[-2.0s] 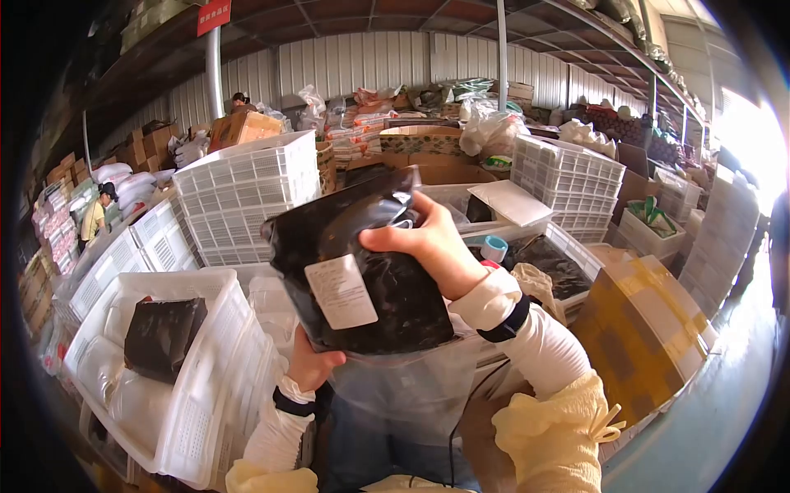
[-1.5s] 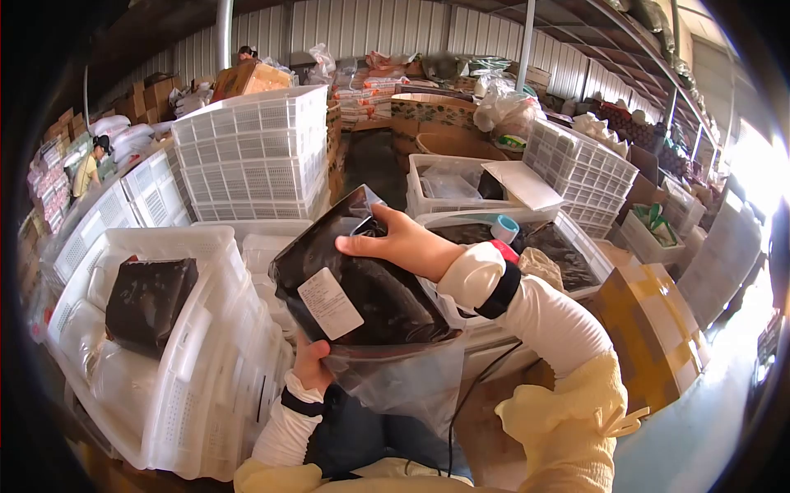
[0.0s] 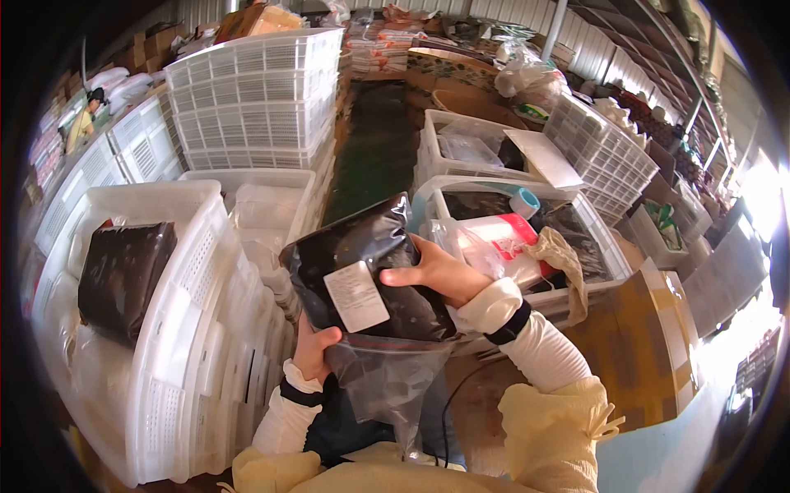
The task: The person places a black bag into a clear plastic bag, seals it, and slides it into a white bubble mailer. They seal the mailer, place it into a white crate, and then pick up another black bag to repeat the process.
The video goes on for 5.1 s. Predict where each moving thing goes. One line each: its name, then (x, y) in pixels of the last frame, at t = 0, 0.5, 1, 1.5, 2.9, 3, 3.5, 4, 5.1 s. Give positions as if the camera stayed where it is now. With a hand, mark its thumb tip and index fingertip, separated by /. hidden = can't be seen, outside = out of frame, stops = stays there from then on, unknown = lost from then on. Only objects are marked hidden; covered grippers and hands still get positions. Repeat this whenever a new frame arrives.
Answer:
black bag with white label: (367, 277) (370, 289) (382, 316) (401, 267) (296, 223) (297, 226) (356, 288) (364, 333) (368, 314)
clear plastic zip bag: (386, 382) (367, 386) (368, 410) (350, 391) (423, 324) (420, 319) (405, 381) (402, 400) (385, 379)
left hand: (338, 331)/(330, 288) (336, 358)/(335, 305) (342, 386)/(333, 336) (300, 363)/(328, 312) (304, 354)/(267, 283) (310, 352)/(271, 283) (341, 352)/(333, 312) (363, 380)/(344, 346) (353, 343)/(336, 310)
right hand: (388, 273)/(386, 250) (411, 279)/(415, 253) (434, 305)/(436, 289) (505, 271)/(473, 251) (488, 282)/(472, 271) (472, 271)/(456, 260) (415, 311)/(408, 302) (401, 354)/(391, 342) (395, 324)/(395, 308)

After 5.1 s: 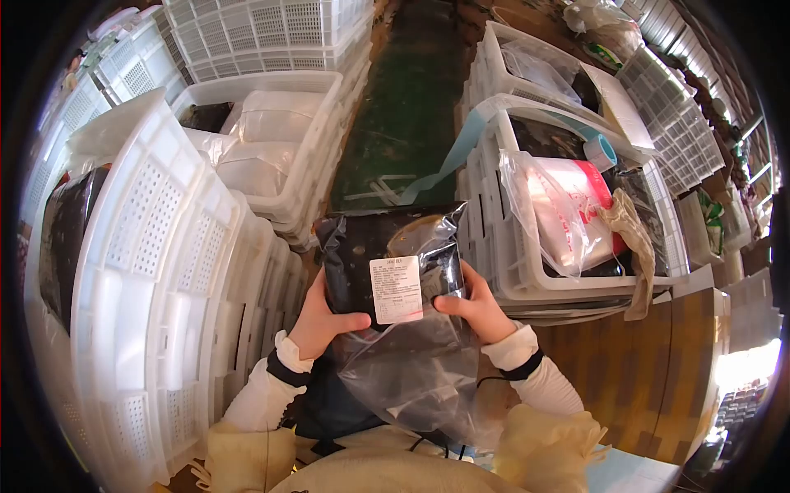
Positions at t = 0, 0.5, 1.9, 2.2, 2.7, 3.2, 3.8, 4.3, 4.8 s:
black bag with white label: (395, 277) (392, 281) (412, 307) (416, 301) (414, 306) (410, 315) (409, 311) (402, 311) (394, 316)
clear plastic zip bag: (407, 373) (401, 344) (414, 331) (416, 316) (414, 315) (411, 313) (410, 304) (397, 302) (394, 306)
left hand: (370, 322)/(351, 262) (362, 279)/(348, 239) (380, 247)/(368, 244) (374, 226)/(368, 225) (380, 249)/(384, 244) (380, 231)/(382, 230) (385, 209)/(381, 210) (344, 368)/(339, 364) (331, 373)/(333, 367)
right hand: (433, 301)/(434, 270) (432, 259)/(431, 244) (450, 232)/(455, 243) (450, 224)/(455, 215) (452, 242)/(443, 245) (466, 231)/(452, 237) (473, 219)/(467, 222) (447, 239)/(454, 218) (416, 221)/(422, 228)

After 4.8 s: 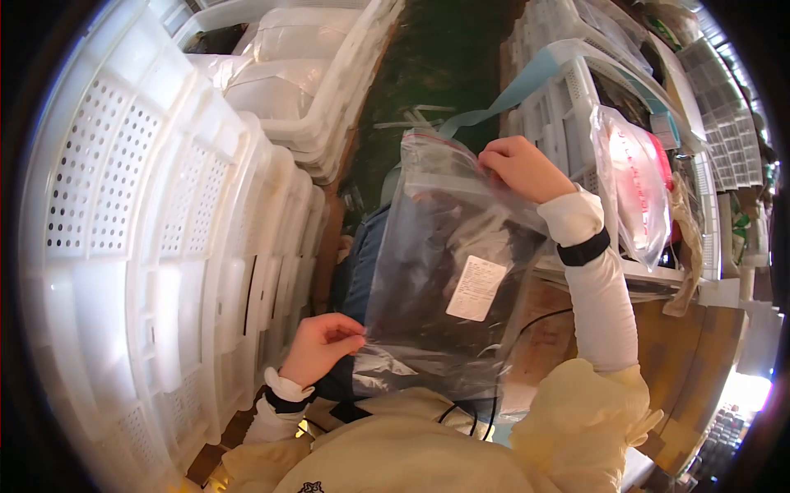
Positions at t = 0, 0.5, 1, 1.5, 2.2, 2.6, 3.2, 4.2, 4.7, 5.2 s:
black bag with white label: (447, 279) (449, 290) (447, 307) (452, 318) (464, 336) (454, 332) (462, 333) (440, 327) (430, 331) (432, 328)
clear plastic zip bag: (447, 266) (448, 275) (450, 281) (458, 290) (484, 286) (468, 278) (466, 287) (444, 272) (435, 274) (439, 269)
left hand: (362, 342)/(364, 334) (386, 287)/(384, 287) (382, 251)/(383, 249) (428, 165)/(431, 174) (457, 196)/(461, 204) (422, 183)/(427, 186) (395, 242)/(402, 240) (375, 165)/(379, 164) stops
right hand: (483, 163)/(487, 173) (467, 214)/(473, 212) (456, 230)/(465, 231) (454, 225)/(462, 230) (557, 274)/(587, 249) (551, 234)/(530, 238) (547, 249)/(536, 231) (416, 164)/(420, 153) (401, 163)/(405, 160) (477, 163)/(480, 164)

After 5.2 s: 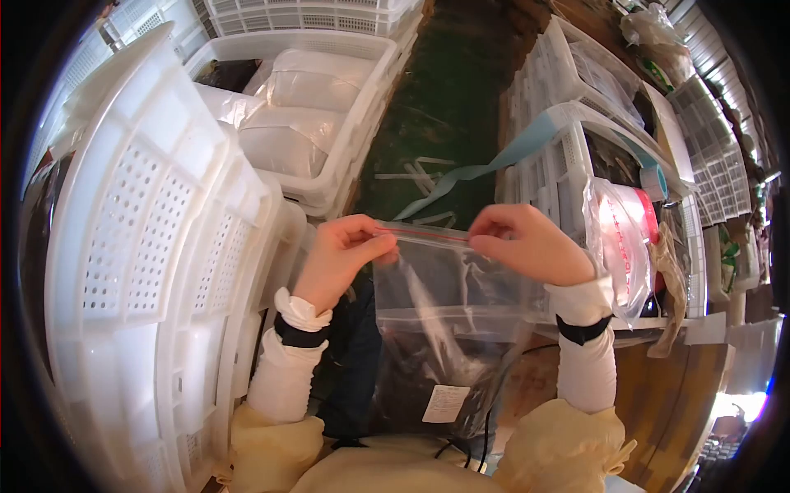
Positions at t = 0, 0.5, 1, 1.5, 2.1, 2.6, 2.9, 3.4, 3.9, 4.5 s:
black bag with white label: (434, 385) (460, 387) (471, 399) (474, 400) (466, 399) stops
clear plastic zip bag: (442, 335) (467, 346) (478, 363) (482, 362) (474, 363) (468, 367) (464, 362) (463, 353) (463, 346) (470, 385)
left hand: (386, 240)/(388, 234) (521, 273)/(518, 253) (546, 286)/(544, 280) (532, 281)/(531, 276) (497, 269)/(498, 266) (471, 268)/(472, 267) (453, 260)/(451, 255) (414, 245)/(410, 237) (406, 247)/(402, 240) (401, 372)/(401, 349)
right hand: (480, 243)/(481, 241) (572, 293)/(572, 286) (568, 299)/(571, 295) (562, 293)/(565, 294) (540, 280)/(543, 283) (511, 278)/(510, 281) (498, 272)/(501, 277) (507, 269)/(510, 269) (534, 262)/(536, 266) (512, 403)/(520, 402)

